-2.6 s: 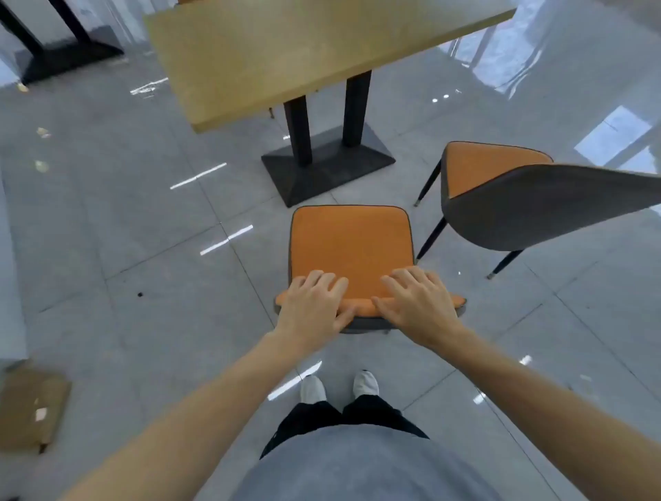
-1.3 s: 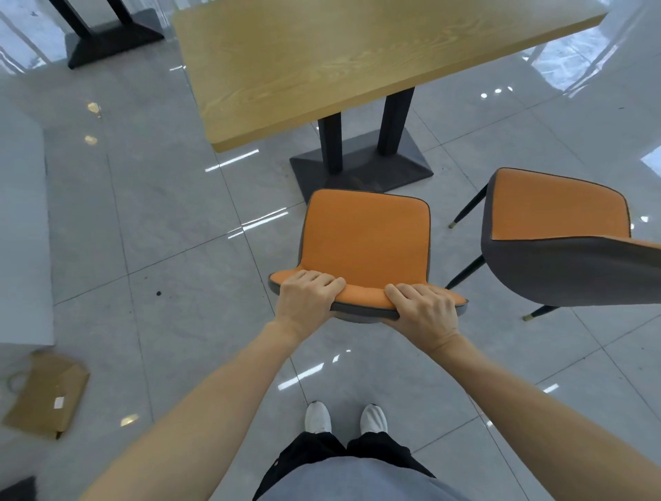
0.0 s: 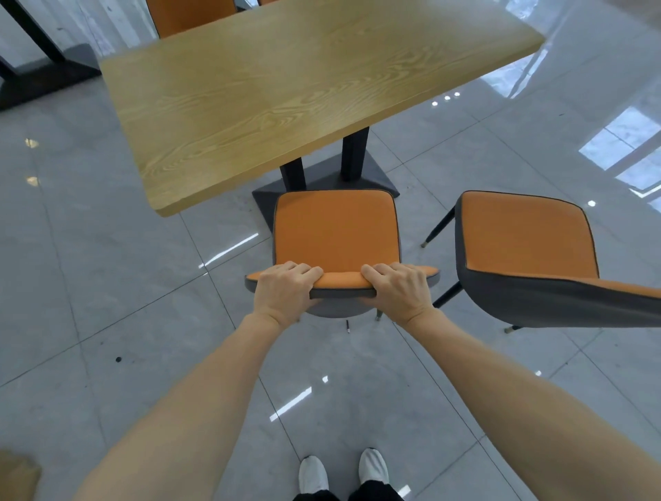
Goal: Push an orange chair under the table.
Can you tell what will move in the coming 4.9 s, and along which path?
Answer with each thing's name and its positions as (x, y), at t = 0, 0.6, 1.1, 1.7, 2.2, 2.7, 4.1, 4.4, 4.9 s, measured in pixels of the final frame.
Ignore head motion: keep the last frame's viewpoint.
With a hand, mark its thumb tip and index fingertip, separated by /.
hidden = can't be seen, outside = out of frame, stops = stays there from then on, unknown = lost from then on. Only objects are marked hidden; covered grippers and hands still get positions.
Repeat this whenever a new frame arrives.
orange chair with grey back: (537, 263) (537, 263) (537, 263) (537, 263) (540, 253) (525, 258) (452, 195) stops
left hand: (316, 296)/(315, 279) (329, 300)/(319, 283) (496, 346)/(483, 331) outside outside (610, 314)/(622, 301) (503, 206)/(509, 186) (505, 204)/(510, 185) (550, 193)/(533, 174)
right hand: (362, 287)/(373, 278) (374, 301)/(381, 284) (531, 366)/(528, 349) outside outside outside (577, 198)/(582, 187) (572, 194)/(576, 186) (590, 187)/(584, 170)

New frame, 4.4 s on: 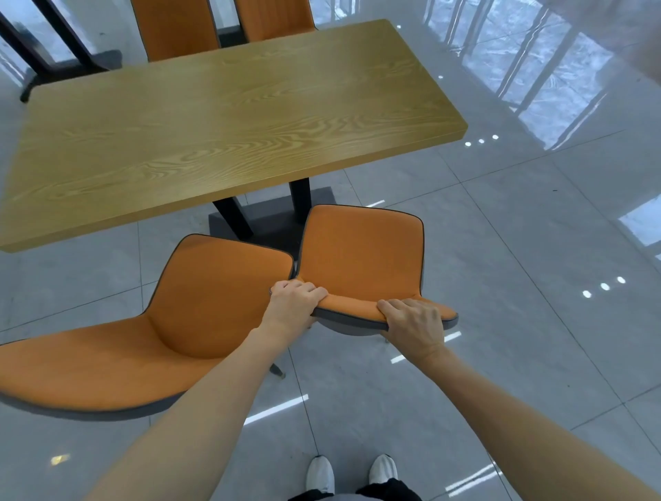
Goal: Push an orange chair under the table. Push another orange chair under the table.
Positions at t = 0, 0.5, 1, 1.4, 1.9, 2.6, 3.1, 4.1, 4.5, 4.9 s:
orange chair with grey back: (364, 269) (362, 271) (335, 200) stops
left hand: (311, 319)/(320, 300) (341, 324)/(337, 295) (458, 286)/(452, 271) (582, 207)/(575, 189) (570, 117)/(561, 115) (520, 8)/(513, 11) outside outside outside outside
right hand: (390, 324)/(388, 319) (385, 328)/(389, 305) (490, 281)/(490, 270) (603, 214)/(597, 200) (582, 127)/(576, 126) (531, 16)/(526, 20) outside outside outside outside

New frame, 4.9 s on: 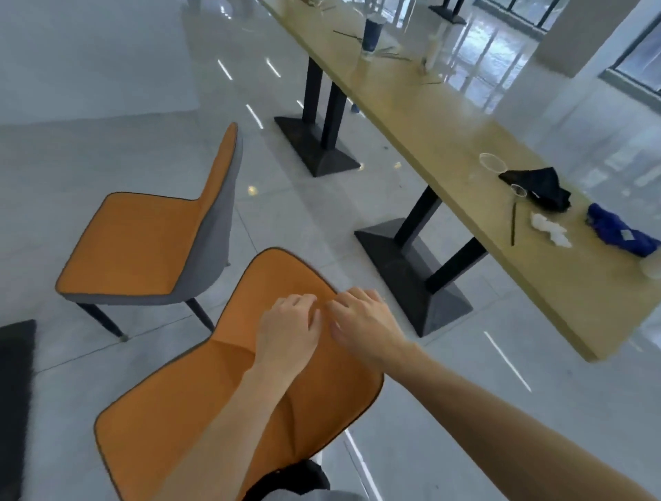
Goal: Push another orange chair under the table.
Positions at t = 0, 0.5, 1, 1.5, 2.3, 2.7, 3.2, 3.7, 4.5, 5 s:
orange chair with grey back: (243, 377) (243, 377) (243, 377) (258, 381) (166, 418) (91, 423) (24, 433) (15, 438) (34, 446) (34, 446)
orange chair with grey back: (160, 238) (160, 238) (160, 238) (160, 238) (160, 238) (160, 238) (160, 238) (160, 238) (160, 238) (164, 219)
left hand: (319, 305)/(315, 290) (277, 286)/(271, 281) (318, 299)/(306, 314) (370, 342)/(341, 338) (275, 382)/(250, 372) (190, 388)/(156, 381) (108, 384)/(71, 379) (104, 381)/(62, 374) (143, 230)/(145, 234) (234, 162)/(207, 161)
right hand: (330, 313)/(329, 315) (287, 287)/(285, 286) (309, 303)/(303, 301) (332, 305)/(310, 304) (236, 343)/(219, 325) (148, 345)/(134, 328) (63, 344)/(45, 327) (68, 337)/(58, 327) (141, 198)/(137, 202) (230, 147)/(214, 153)

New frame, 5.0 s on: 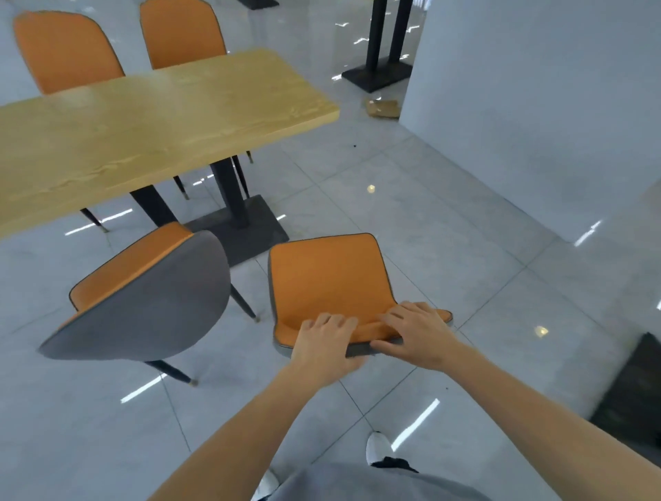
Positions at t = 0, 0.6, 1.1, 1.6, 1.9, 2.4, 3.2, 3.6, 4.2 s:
orange chair with grey back: (333, 292) (332, 299) (311, 262) (298, 237) (294, 230) (297, 235) (298, 231) (291, 230) (289, 223)
left hand: (363, 352)/(354, 318) (337, 355)/(349, 340) (303, 288)/(311, 280) (285, 247)/(291, 240) (280, 224)/(289, 221) (288, 239)/(295, 232) (278, 247)/(283, 234) (292, 233)/(295, 226) (296, 235)/(293, 220)
right hand: (370, 342)/(377, 319) (397, 335)/(401, 322) (360, 279)/(358, 264) (333, 224)/(334, 220) (336, 220)/(330, 202) (339, 230)/(334, 213) (348, 232)/(338, 215) (350, 206)/(340, 197) (349, 207)/(338, 193)

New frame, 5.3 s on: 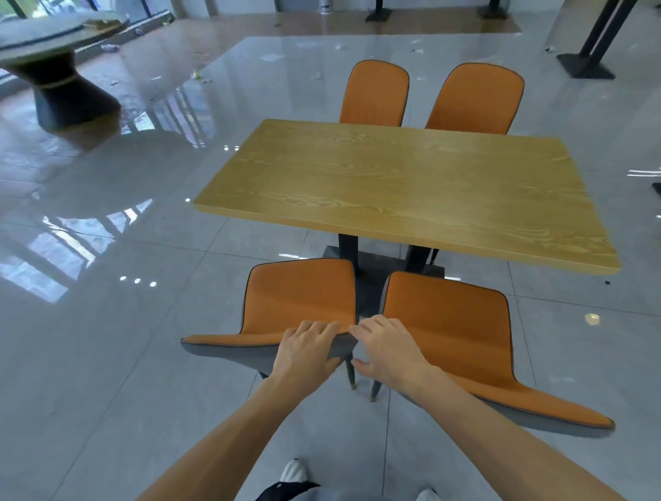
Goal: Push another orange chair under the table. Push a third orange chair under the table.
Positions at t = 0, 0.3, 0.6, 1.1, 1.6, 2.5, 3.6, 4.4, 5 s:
left hand: (341, 349)/(339, 318) (268, 387)/(269, 342) (216, 378)/(222, 359) (217, 353)/(225, 339) (225, 351)/(233, 337) (443, 366)/(447, 355) outside outside outside
right hand: (348, 354)/(347, 325) (299, 362)/(299, 324) (311, 353)/(311, 348) (294, 391)/(300, 364) (305, 381)/(310, 357) (474, 382)/(477, 377) outside outside outside

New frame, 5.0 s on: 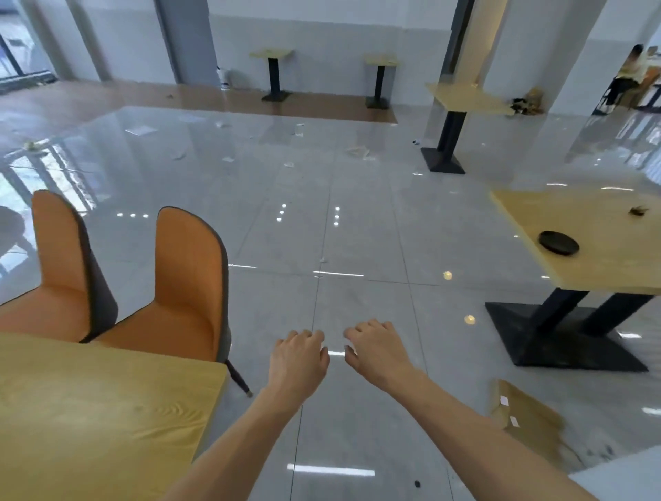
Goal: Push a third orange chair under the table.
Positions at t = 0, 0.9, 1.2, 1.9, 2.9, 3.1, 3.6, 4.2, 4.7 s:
orange chair with grey back: (181, 294) (181, 294) (181, 294) (181, 294) (164, 280) (165, 280) (153, 276) (133, 285) (138, 284)
left hand: (324, 342)/(320, 335) (259, 185)/(254, 186) (220, 183)/(217, 189) (145, 200)/(144, 207) (212, 233)/(202, 243) (220, 237)/(210, 239) (199, 227)/(193, 226) (172, 231)/(166, 230) (178, 229)/(169, 230)
right hand: (347, 341)/(347, 332) (267, 187)/(266, 188) (226, 186)/(224, 187) (154, 206)/(149, 210) (187, 222)/(178, 229) (180, 223)/(178, 228) (154, 216)/(155, 221) (120, 225)/(123, 229) (121, 225)/(123, 228)

